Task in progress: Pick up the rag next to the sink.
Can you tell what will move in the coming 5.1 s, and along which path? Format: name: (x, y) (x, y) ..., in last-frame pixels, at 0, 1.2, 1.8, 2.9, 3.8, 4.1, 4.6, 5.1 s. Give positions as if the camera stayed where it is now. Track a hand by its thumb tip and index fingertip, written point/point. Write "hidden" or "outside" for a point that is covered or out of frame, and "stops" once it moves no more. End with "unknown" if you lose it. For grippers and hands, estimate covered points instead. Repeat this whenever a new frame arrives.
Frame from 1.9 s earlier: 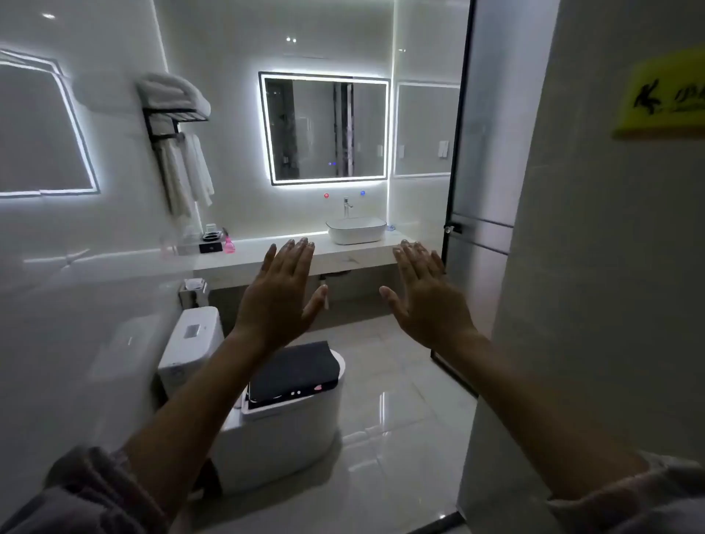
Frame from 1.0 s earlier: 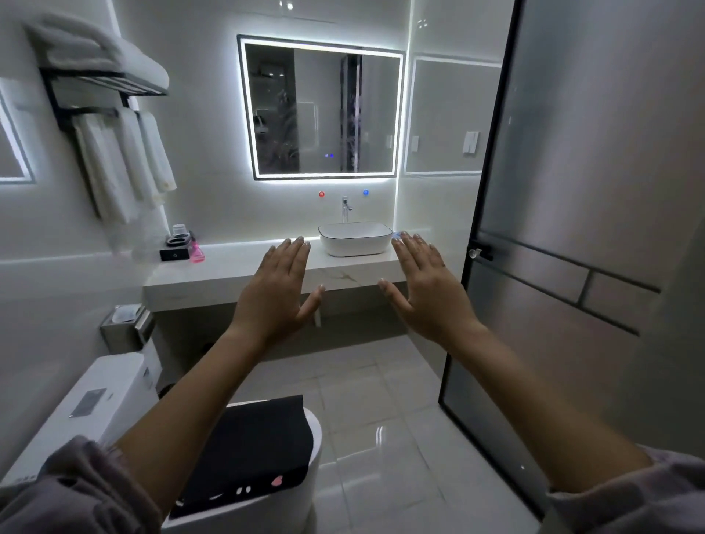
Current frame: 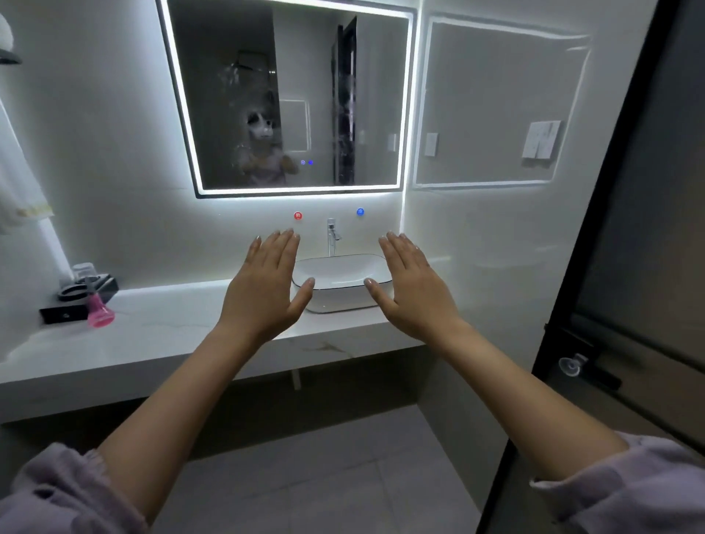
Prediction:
blue and white striped rag: (400, 270) (400, 270) (400, 270) (400, 270) (399, 272) (398, 264) (381, 225) (360, 205)
left hand: (313, 278)/(295, 238) (348, 202)/(341, 189) (365, 213)/(358, 206) (392, 255)/(387, 253) (392, 270)/(390, 269) (390, 259)/(390, 259) (374, 224)/(373, 224) (356, 198)/(354, 204)
right hand: (367, 277)/(382, 234) (376, 207)/(385, 195) (387, 211)/(395, 204) (400, 265)/(407, 263) (401, 276)/(404, 278) (402, 268)/(400, 268) (388, 225)/(387, 225) (368, 201)/(366, 200)

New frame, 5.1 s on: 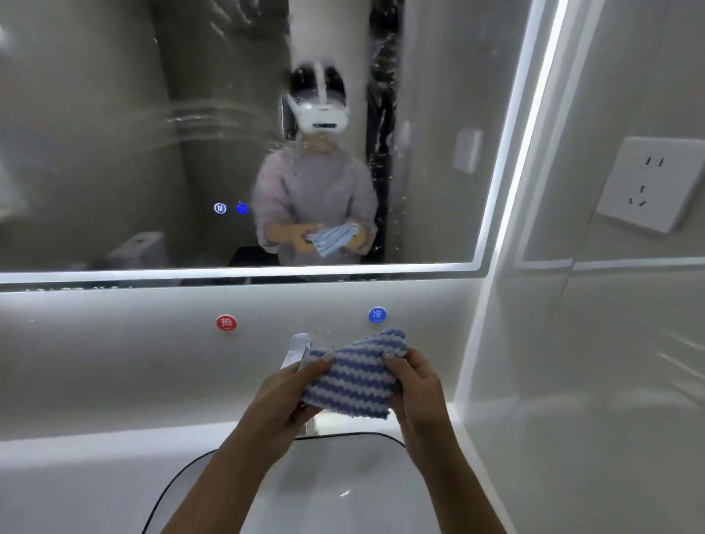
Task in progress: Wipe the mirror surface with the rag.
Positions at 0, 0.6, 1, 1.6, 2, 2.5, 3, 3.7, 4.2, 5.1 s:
blue and white striped rag: (355, 378) (169, 446) outside outside outside outside outside (13, 196) (56, 247) (22, 188)
left hand: (336, 364)/(336, 363) (128, 437)/(160, 411) outside outside outside outside outside outside outside outside
right hand: (384, 357)/(377, 349) (179, 430)/(191, 405) outside outside outside outside outside outside/(19, 181) (37, 279)/(25, 250) outside

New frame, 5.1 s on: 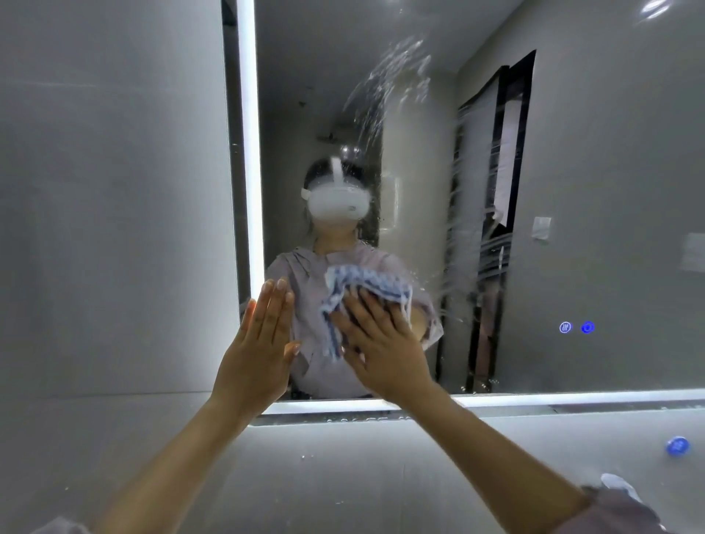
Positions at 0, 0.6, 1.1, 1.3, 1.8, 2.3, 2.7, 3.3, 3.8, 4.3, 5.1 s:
blue and white striped rag: (366, 308) (365, 311) (350, 170) (345, 235) (338, 117) (342, 191) (345, 133) (373, 151) (406, 57) (428, 47) (391, 58)
left hand: (300, 338)/(287, 296) (302, 339)/(288, 296) (302, 341)/(286, 296) (302, 342)/(287, 296) (303, 340)/(287, 296) (302, 340)/(288, 294) (310, 261)/(269, 212) stops
right hand: (344, 339)/(337, 300) (350, 345)/(338, 310) (326, 206)/(324, 164) (329, 268)/(319, 227) (315, 157)/(308, 113) (329, 228)/(313, 186) (328, 173)/(315, 127) (345, 192)/(340, 144) (370, 101)/(375, 41) (387, 88)/(396, 22) (360, 102)/(359, 37)

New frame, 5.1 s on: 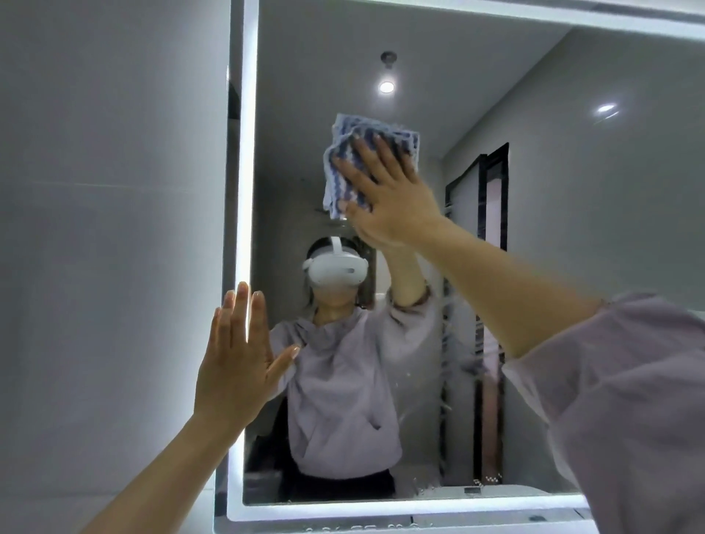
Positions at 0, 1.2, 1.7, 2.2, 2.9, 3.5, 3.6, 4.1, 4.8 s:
blue and white striped rag: (371, 165) (372, 379) (404, 287) (409, 325) (407, 440) (423, 468) (424, 467) (429, 478) (471, 486)
left hand: (297, 345)/(256, 295) (300, 346)/(260, 293) (299, 346)/(259, 292) (298, 347)/(258, 293) (299, 344)/(258, 288) (305, 346)/(264, 290) (327, 364)/(290, 300) (374, 416)/(331, 338) (366, 425)/(330, 344)
right hand: (345, 199)/(343, 150) (345, 414)/(341, 371) (369, 317)/(379, 273) (378, 354)/(382, 309) (377, 470)/(386, 422) (394, 510)/(410, 457) (395, 504)/(407, 451) (401, 514)/(406, 467) (451, 530)/(445, 478)

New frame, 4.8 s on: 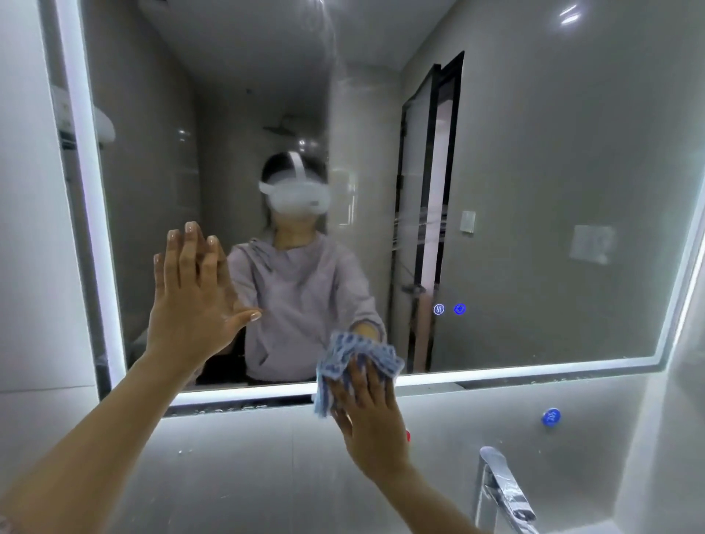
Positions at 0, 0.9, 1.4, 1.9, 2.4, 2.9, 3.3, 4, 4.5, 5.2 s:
blue and white striped rag: (357, 371) (405, 325) (345, 343) (370, 192) (335, 320) (341, 191) (355, 133) (327, 260) (358, 51) (349, 246)
left hand: (253, 322)/(208, 243) (248, 331)/(211, 245) (265, 304)/(211, 244) stops
right hand: (336, 405)/(334, 366) (391, 353)/(384, 317) (334, 376)/(318, 341) (339, 216)/(345, 174) (319, 349)/(307, 315) (310, 220)/(313, 173) (314, 166)/(325, 118) (305, 289)/(299, 250) (319, 81)/(333, 25) (324, 276)/(321, 236)

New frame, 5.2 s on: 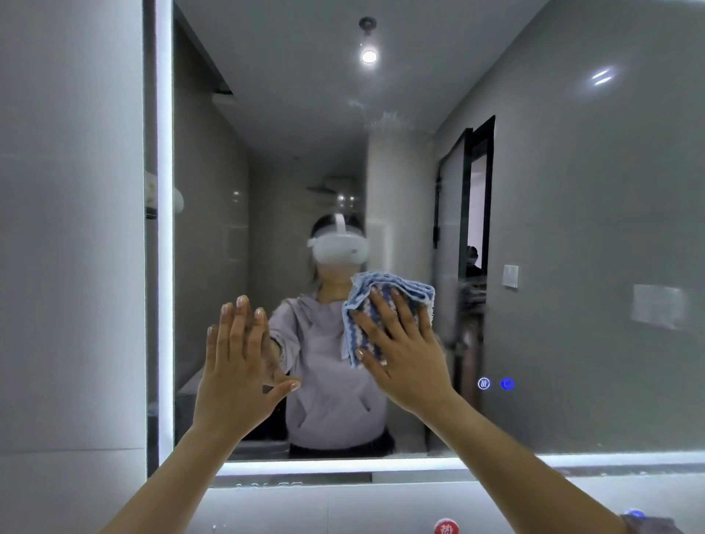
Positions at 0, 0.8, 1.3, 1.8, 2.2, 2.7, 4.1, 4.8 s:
blue and white striped rag: (387, 316) (373, 162) (431, 165) (486, 342) (493, 224) (461, 353) (489, 308) (531, 369)
left hand: (300, 379)/(256, 311) (306, 373)/(262, 307) (390, 337)/(357, 259) (382, 357)/(359, 280) (384, 350)/(359, 279) (388, 348)/(363, 274) (389, 348)/(363, 276) (394, 343)/(365, 275)
right hand: (362, 347)/(359, 306) (343, 194)/(343, 147) (398, 192)/(406, 144) (461, 366)/(459, 329) (457, 251)/(467, 207) (434, 383)/(434, 342) (463, 327)/(471, 289) (505, 395)/(510, 348)

